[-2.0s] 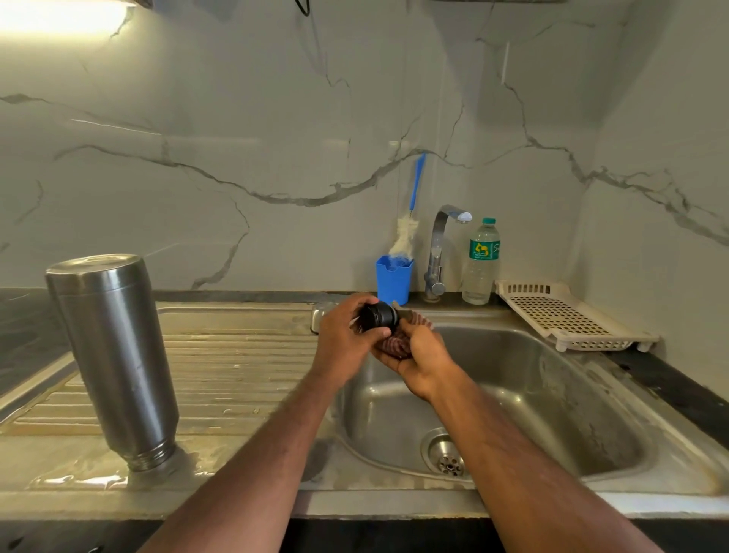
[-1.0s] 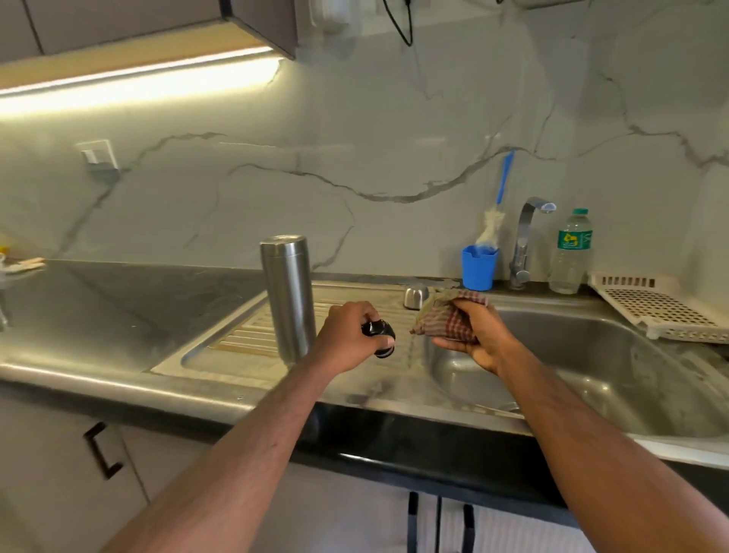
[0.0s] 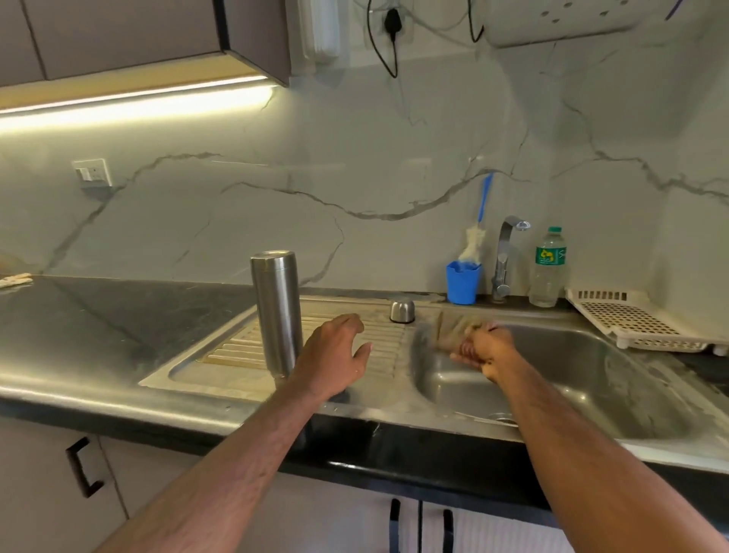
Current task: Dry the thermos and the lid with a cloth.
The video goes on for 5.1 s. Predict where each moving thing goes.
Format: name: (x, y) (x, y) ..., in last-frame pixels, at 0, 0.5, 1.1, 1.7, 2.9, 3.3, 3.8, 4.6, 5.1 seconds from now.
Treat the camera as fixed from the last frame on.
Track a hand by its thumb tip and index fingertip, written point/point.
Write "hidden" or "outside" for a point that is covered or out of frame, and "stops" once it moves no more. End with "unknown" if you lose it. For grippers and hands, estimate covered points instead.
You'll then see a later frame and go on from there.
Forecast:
steel thermos cup lid: (402, 310) (402, 310) (408, 305) (457, 332) (451, 312) (435, 303) (443, 304) (456, 301) (444, 307)
red checkered cloth: (458, 334) (472, 334) (459, 331) (461, 316) (463, 296) (453, 298) (464, 293) (473, 311) (464, 305)
left hand: (373, 340)/(364, 319) (427, 321)/(417, 314) (417, 315)/(396, 305) (476, 349)/(470, 323) (470, 324)/(459, 299) (444, 301)/(443, 305) (451, 303)/(451, 303) (454, 304)/(457, 303) (460, 302)/(456, 307)
right hand: (466, 331)/(463, 329) (471, 324)/(471, 331) (458, 324)/(458, 325) (457, 320)/(447, 316) (463, 299)/(452, 284) (450, 300)/(445, 288) (461, 294)/(451, 284) (471, 299)/(462, 292) (460, 305)/(448, 297)

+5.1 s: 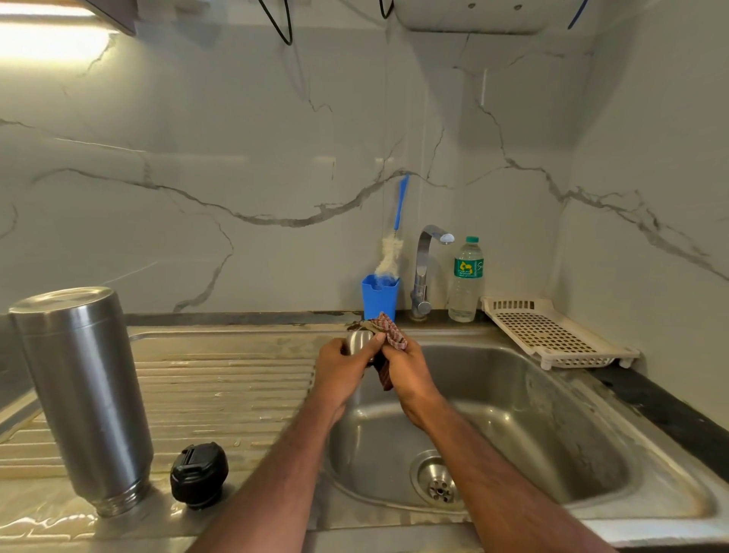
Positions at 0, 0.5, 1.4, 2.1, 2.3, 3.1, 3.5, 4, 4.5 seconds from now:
steel thermos cup lid: (361, 343) (347, 341) (394, 360) (392, 354) (382, 351) (389, 352) (379, 336) (355, 344) (381, 344)
red checkered cloth: (385, 339) (376, 345) (422, 362) (417, 348) (402, 334) (400, 331) (414, 369) (375, 335) (413, 363)
left hand: (380, 336)/(375, 341) (357, 335)/(347, 339) (410, 373)/(396, 351) (398, 357)/(389, 344) (393, 356)/(383, 353) (407, 369)/(382, 343) (366, 321)/(386, 335) (353, 325)/(363, 331) (395, 366)/(385, 326)
right hand: (380, 339)/(365, 329) (375, 341)/(363, 328) (414, 343)/(405, 351) (409, 334)/(395, 341) (401, 326)/(390, 332) (412, 324)/(397, 330) (427, 344)/(411, 353) (373, 336)/(361, 346) (389, 343)/(385, 341)

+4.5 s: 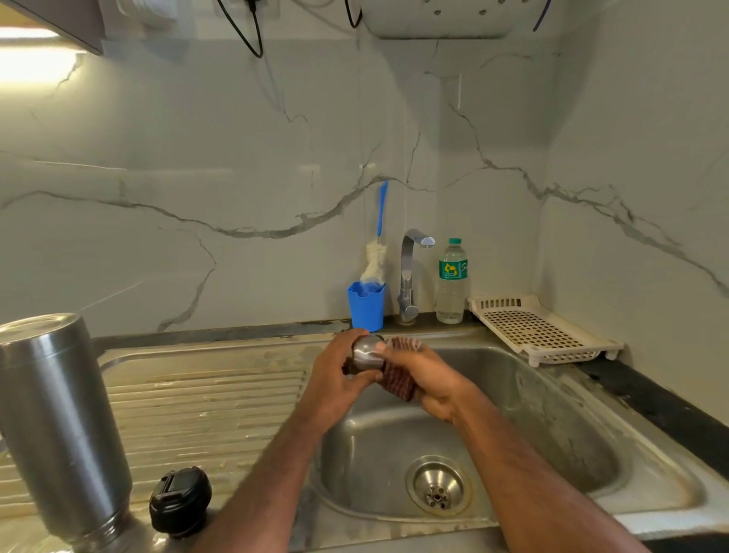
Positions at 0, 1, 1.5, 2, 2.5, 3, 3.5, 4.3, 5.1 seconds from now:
steel thermos cup lid: (367, 352) (374, 346) (348, 347) (366, 331) (347, 337) (380, 358) (282, 448) (249, 485) (249, 485)
red checkered cloth: (400, 369) (403, 359) (367, 355) (398, 348) (374, 346) (408, 378) (348, 396) (366, 395) (538, 335)
left hand: (382, 373)/(370, 333) (385, 368)/(374, 323) (347, 326)/(364, 348) (376, 351)/(362, 315) (359, 329)/(360, 337) (386, 383)/(389, 334) (267, 481)/(307, 423) (302, 418)/(300, 402) (464, 373)/(459, 369)
right hand: (374, 350)/(370, 348) (369, 343)/(366, 340) (347, 361)/(353, 356) (372, 335)/(363, 330) (356, 344)/(347, 349) (407, 349)/(381, 349) (325, 406)/(323, 383) (369, 385)/(374, 372) (526, 336)/(533, 322)

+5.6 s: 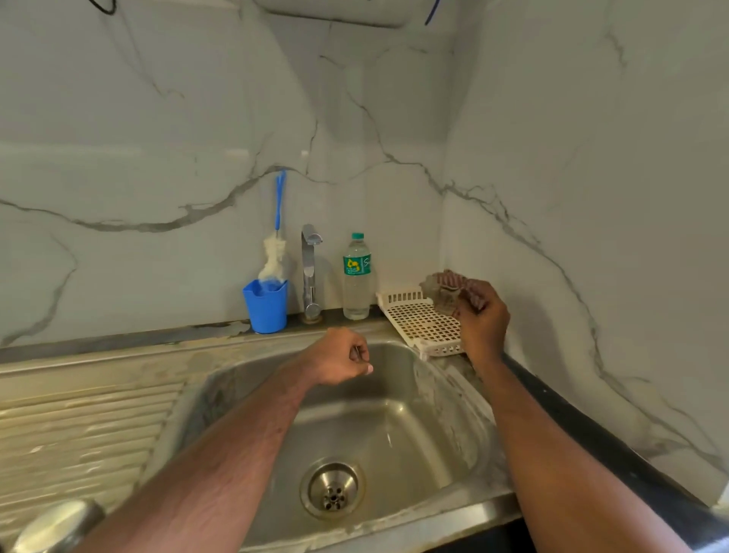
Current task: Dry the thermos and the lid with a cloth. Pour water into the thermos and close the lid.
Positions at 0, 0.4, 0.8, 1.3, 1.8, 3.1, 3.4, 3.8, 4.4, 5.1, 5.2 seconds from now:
red checkered cloth: (444, 291) (442, 302) (439, 313) (436, 327) stops
clear plastic water bottle with green label: (357, 277) (357, 277) (357, 277) (357, 277) (357, 277) (357, 277) (354, 280) (354, 300) (353, 391) (346, 401) (350, 405)
small green bottle cap: (358, 236) (358, 236) (358, 236) (358, 236) (358, 236) (358, 236) (354, 237) (357, 275) (385, 326) (387, 346) (390, 351)
left hand: (372, 370)/(368, 363) (391, 362)/(388, 356) (360, 357)/(357, 355) (302, 360)/(296, 360) (220, 371)/(217, 372) (314, 294)/(310, 282) (308, 290)/(304, 278) (351, 336)/(324, 303) (389, 405)/(368, 366) (373, 421)/(363, 376) (376, 425)/(366, 382)
right hand: (457, 304)/(459, 290) (413, 327)/(423, 331) (403, 328)/(402, 327) (344, 350)/(347, 352) (288, 375)/(293, 379) (354, 248)/(359, 228) (355, 247)/(355, 241) (348, 282)/(356, 273) (373, 328)/(378, 321) (389, 352)/(380, 339) (397, 359)/(382, 339)

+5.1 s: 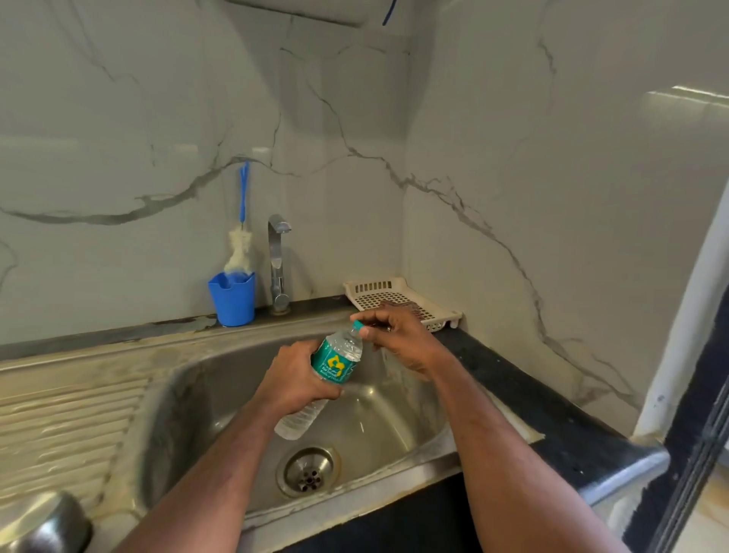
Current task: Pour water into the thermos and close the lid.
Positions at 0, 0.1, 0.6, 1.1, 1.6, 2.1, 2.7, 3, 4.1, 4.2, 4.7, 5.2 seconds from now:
stainless steel thermos: outside outside outside outside outside outside outside outside (63, 317) (160, 307) (257, 359) (253, 363)
clear plastic water bottle with green label: (320, 382) (324, 386) (363, 386) (363, 378) (330, 366) (250, 354) (160, 423) (144, 442) (276, 392) (302, 379) (329, 352) (326, 331)
small green bottle cap: (358, 326) (361, 330) (407, 314) (447, 343) (448, 351) stops
left hand: (347, 398)/(335, 358) (350, 401)/(338, 364) (386, 402)/(374, 363) (389, 388)/(372, 352) (356, 371)/(338, 338) (272, 358)/(260, 329) outside outside (90, 355)/(52, 276) (185, 336)/(145, 273) (287, 372)/(256, 338) (277, 376)/(250, 341)
right hand: (360, 332)/(351, 321) (368, 338)/(353, 321) (399, 322)/(401, 312) (446, 351)/(448, 342) (318, 370)/(333, 328) (222, 357)/(258, 306) (100, 425)/(173, 336) (94, 444)/(152, 369) (252, 393)/(279, 344) (275, 381)/(303, 338) (309, 353)/(329, 312) (310, 337)/(321, 296)

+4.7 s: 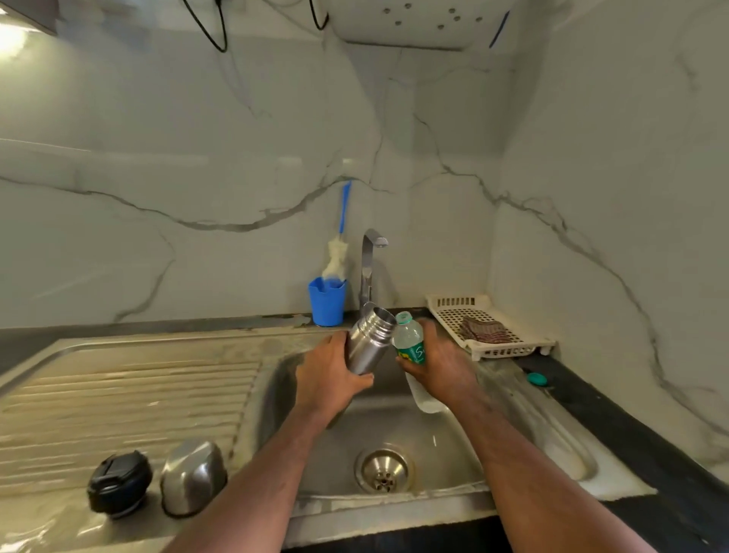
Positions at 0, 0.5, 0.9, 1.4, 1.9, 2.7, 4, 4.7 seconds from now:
clear plastic water bottle with green label: (416, 363) (413, 342) (414, 337) (416, 331) (419, 325) (422, 322) (429, 323) (429, 321)
left hand: (376, 375)/(351, 340) (366, 377)/(345, 342) (364, 378)/(342, 341) (364, 380)/(342, 343) (365, 377)/(342, 340) (365, 378)/(343, 341) (359, 375)/(340, 338) (358, 375)/(339, 337)
right hand: (397, 360)/(417, 324) (397, 345)/(409, 308) (403, 346)/(407, 304) (411, 343)/(405, 302) (415, 337)/(405, 298) (420, 337)/(408, 296) (428, 343)/(406, 300) (430, 346)/(406, 302)

